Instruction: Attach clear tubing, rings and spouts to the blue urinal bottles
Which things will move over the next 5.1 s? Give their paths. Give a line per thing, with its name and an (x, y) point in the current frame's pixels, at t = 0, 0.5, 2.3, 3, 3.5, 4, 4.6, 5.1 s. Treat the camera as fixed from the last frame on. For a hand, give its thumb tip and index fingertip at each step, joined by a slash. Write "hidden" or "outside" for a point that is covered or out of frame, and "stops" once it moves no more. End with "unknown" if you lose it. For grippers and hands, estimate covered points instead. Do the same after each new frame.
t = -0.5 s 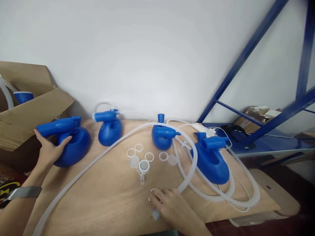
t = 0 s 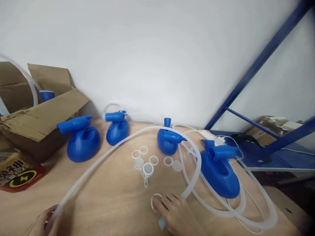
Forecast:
clear tubing: (135, 134) (211, 90) hidden (200, 187) (200, 187) hidden hidden hidden
blue urinal bottle: (117, 132) (117, 132) (117, 132) (120, 132) (113, 158) (115, 184) (115, 178) (114, 178)
blue spout attachment: (115, 117) (115, 117) (115, 117) (114, 117) (104, 138) (109, 158) (109, 154) (105, 156)
clear tubing: (113, 104) (113, 104) (113, 104) (113, 104) (143, 130) (148, 134) stops
white plastic ring: (104, 117) (104, 117) (104, 117) (104, 117) (90, 139) (92, 163) hidden hidden
right hand: (160, 204)/(154, 203) (273, 191)/(266, 175) unknown

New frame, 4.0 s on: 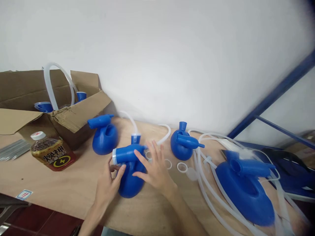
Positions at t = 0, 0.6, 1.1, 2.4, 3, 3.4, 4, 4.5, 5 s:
blue urinal bottle: (131, 180) (131, 174) (130, 174) (130, 174) (132, 175) (129, 170) (133, 175) stops
white plastic ring: (114, 156) hidden hidden (116, 152) (115, 155) (146, 181) (155, 177) (163, 174) (163, 174)
left hand: (122, 164)/(115, 155) (120, 148)/(123, 148) (117, 143)/(119, 152) (158, 182)/(154, 171) (117, 157)/(110, 164) (152, 190)/(149, 195) (133, 159)/(123, 145) (131, 158)/(128, 146) (131, 158)/(127, 147)
right hand: (133, 173)/(134, 150) (126, 157)/(129, 142) (125, 158)/(126, 143) (126, 158)/(129, 143) (128, 160)/(126, 146) (131, 160)/(128, 143) (149, 145)/(145, 153) (146, 144)/(146, 152) (149, 143)/(148, 152)

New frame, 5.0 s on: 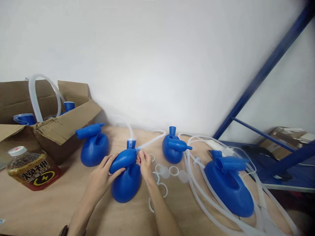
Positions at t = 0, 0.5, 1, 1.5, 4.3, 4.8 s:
blue urinal bottle: (126, 184) (126, 183) (128, 185) (128, 185) (135, 171) (134, 176)
blue spout attachment: (124, 160) (124, 160) (125, 162) (124, 161) (133, 151) (132, 157)
left hand: (122, 166)/(118, 155) (123, 165)/(119, 155) (124, 166)/(120, 155) (122, 166)/(119, 156) (131, 160)/(128, 148) (128, 162)/(125, 151)

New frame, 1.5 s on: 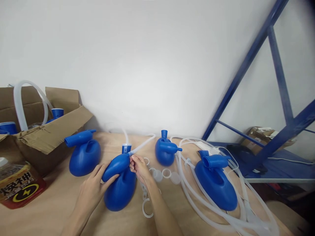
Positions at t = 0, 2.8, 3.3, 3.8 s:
blue urinal bottle: (121, 190) (127, 175) (127, 181) (127, 180)
blue spout attachment: (117, 167) (126, 156) (124, 162) (126, 161)
left hand: (115, 171)/(111, 162) (124, 164)/(120, 153) (120, 168)/(118, 156) (123, 170)/(120, 156)

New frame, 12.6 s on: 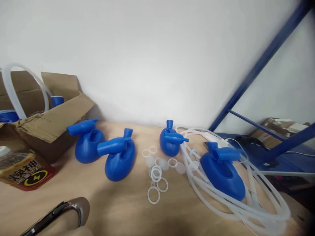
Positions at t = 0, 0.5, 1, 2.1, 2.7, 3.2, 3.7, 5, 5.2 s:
blue urinal bottle: (120, 163) (120, 163) (120, 163) (125, 192) (118, 176) (120, 176) (122, 175) (122, 167) (122, 163)
blue spout attachment: (112, 146) (112, 146) (112, 146) (119, 177) (106, 160) (107, 160) (111, 160) (121, 139) (113, 128)
white plastic cap: (164, 165) (164, 165) (164, 165) (150, 157) (143, 151) (144, 154) (143, 154) stops

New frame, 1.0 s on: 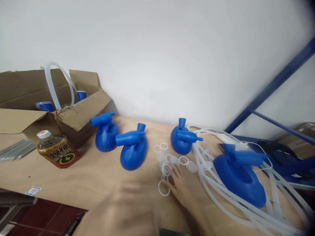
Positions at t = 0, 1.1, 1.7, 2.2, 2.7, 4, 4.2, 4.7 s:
blue urinal bottle: (133, 154) (138, 180) (132, 165) (134, 166) (136, 166) (136, 159) (136, 155) (134, 152)
blue spout attachment: (129, 138) (134, 166) (123, 150) (123, 151) (127, 151) (136, 133) (130, 122) (138, 181)
white plastic cap: (174, 161) (162, 152) (155, 146) (156, 149) (155, 149) (155, 148) (154, 147) (157, 146)
left hand: (143, 206)/(160, 188) (133, 171)/(142, 155) (131, 155)/(125, 137) (133, 154)/(126, 142) (136, 156)/(130, 143) (141, 139)/(142, 133) (140, 129)/(137, 123) (135, 183)/(133, 171)
right hand: (165, 179)/(164, 167) (160, 152)/(161, 142) (153, 145)/(152, 137) (150, 150)/(151, 140) (151, 148)/(151, 137) (148, 150)/(149, 137) (146, 150)/(153, 134) (171, 183)/(170, 179)

